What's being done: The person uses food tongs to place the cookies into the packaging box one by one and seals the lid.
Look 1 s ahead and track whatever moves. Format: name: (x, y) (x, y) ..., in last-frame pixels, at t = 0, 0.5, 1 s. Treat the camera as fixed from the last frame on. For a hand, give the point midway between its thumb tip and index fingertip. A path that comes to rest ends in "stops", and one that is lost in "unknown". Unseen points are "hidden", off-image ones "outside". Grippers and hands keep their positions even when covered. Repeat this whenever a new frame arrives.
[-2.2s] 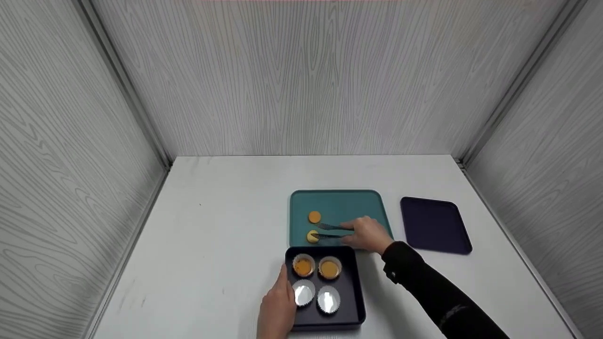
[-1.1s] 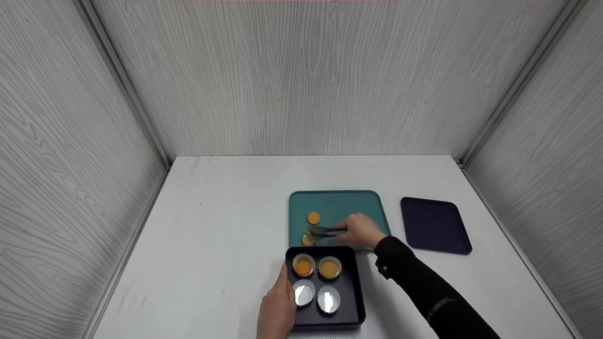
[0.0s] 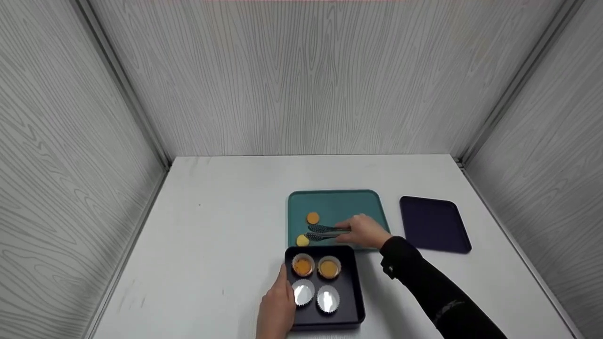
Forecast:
right hand: (331, 229) (322, 232) (319, 230)

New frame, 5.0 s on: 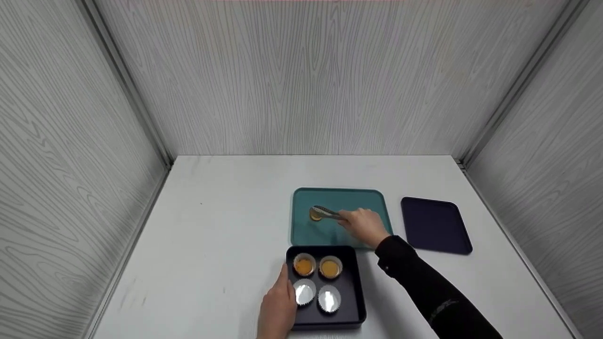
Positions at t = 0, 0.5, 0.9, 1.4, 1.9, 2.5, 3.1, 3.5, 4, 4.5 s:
metal food tongs: (334, 216) (343, 219) (350, 224) (356, 241) (356, 259) (355, 283) (351, 293) stops
round orange cookie: (317, 214) (320, 215) (325, 219) (328, 239) (327, 261) (327, 290) (326, 302) (325, 303) (326, 305) (330, 299)
right hand: (336, 218) (344, 218) (350, 224) (359, 240) (359, 259) (357, 280) (353, 292) (350, 291) (350, 290) (357, 291)

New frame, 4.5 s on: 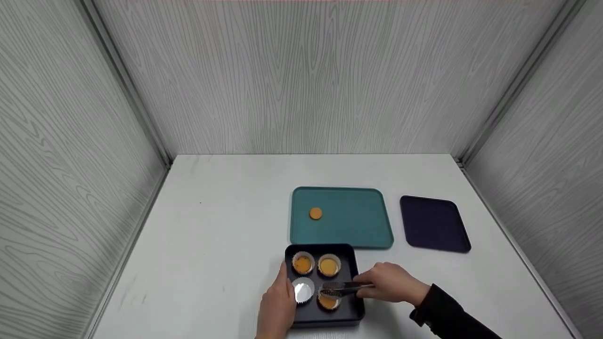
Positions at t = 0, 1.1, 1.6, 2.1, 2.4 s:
metal food tongs: (349, 287) (351, 278) (353, 266) (353, 247) (352, 236)
right hand: (356, 289) (352, 276) (356, 267) (355, 244) (354, 235)

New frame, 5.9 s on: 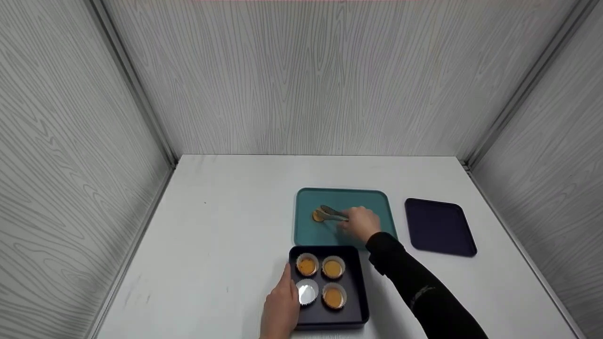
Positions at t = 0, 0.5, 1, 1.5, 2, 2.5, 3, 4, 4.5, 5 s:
metal food tongs: (337, 216) (340, 218) (336, 223) (335, 224) (341, 224) (347, 223) (348, 231) (349, 264) (346, 275) (341, 285)
round orange cookie: (318, 216) (318, 218) (315, 222) (314, 223) (316, 220) (319, 217) (317, 225) (316, 263) (313, 275) (308, 287)
right hand: (335, 215) (339, 216) (337, 222) (336, 223) (340, 223) (347, 222) (350, 230) (351, 263) (349, 272) (343, 284)

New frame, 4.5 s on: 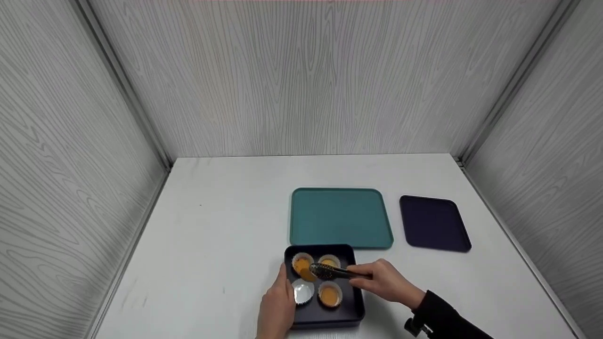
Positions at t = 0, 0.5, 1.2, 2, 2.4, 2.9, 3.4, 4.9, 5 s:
metal food tongs: (341, 273) (336, 283) (331, 287) (331, 287) (333, 282) (337, 279) (353, 267) (388, 265) (389, 266)
round orange cookie: (308, 274) (304, 286) (301, 293) stops
right hand: (344, 271) (338, 283) (333, 285) (331, 286) (332, 283) (337, 278) (353, 266) (390, 268) (391, 269)

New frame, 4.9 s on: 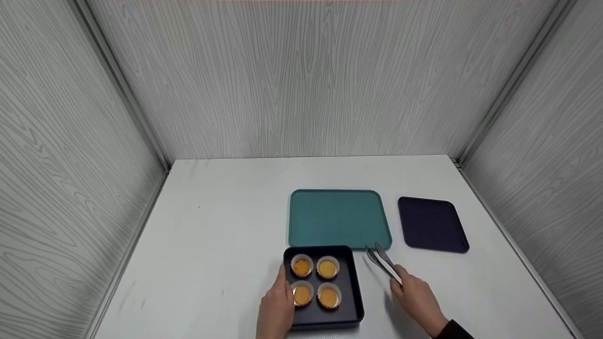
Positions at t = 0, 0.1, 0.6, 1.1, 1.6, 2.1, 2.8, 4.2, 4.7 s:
metal food tongs: (386, 266) (387, 267) (387, 276) (386, 281) stops
right hand: (389, 270) (390, 270) (389, 278) (385, 282) (380, 287) (387, 270) (416, 239) (428, 243) (425, 243)

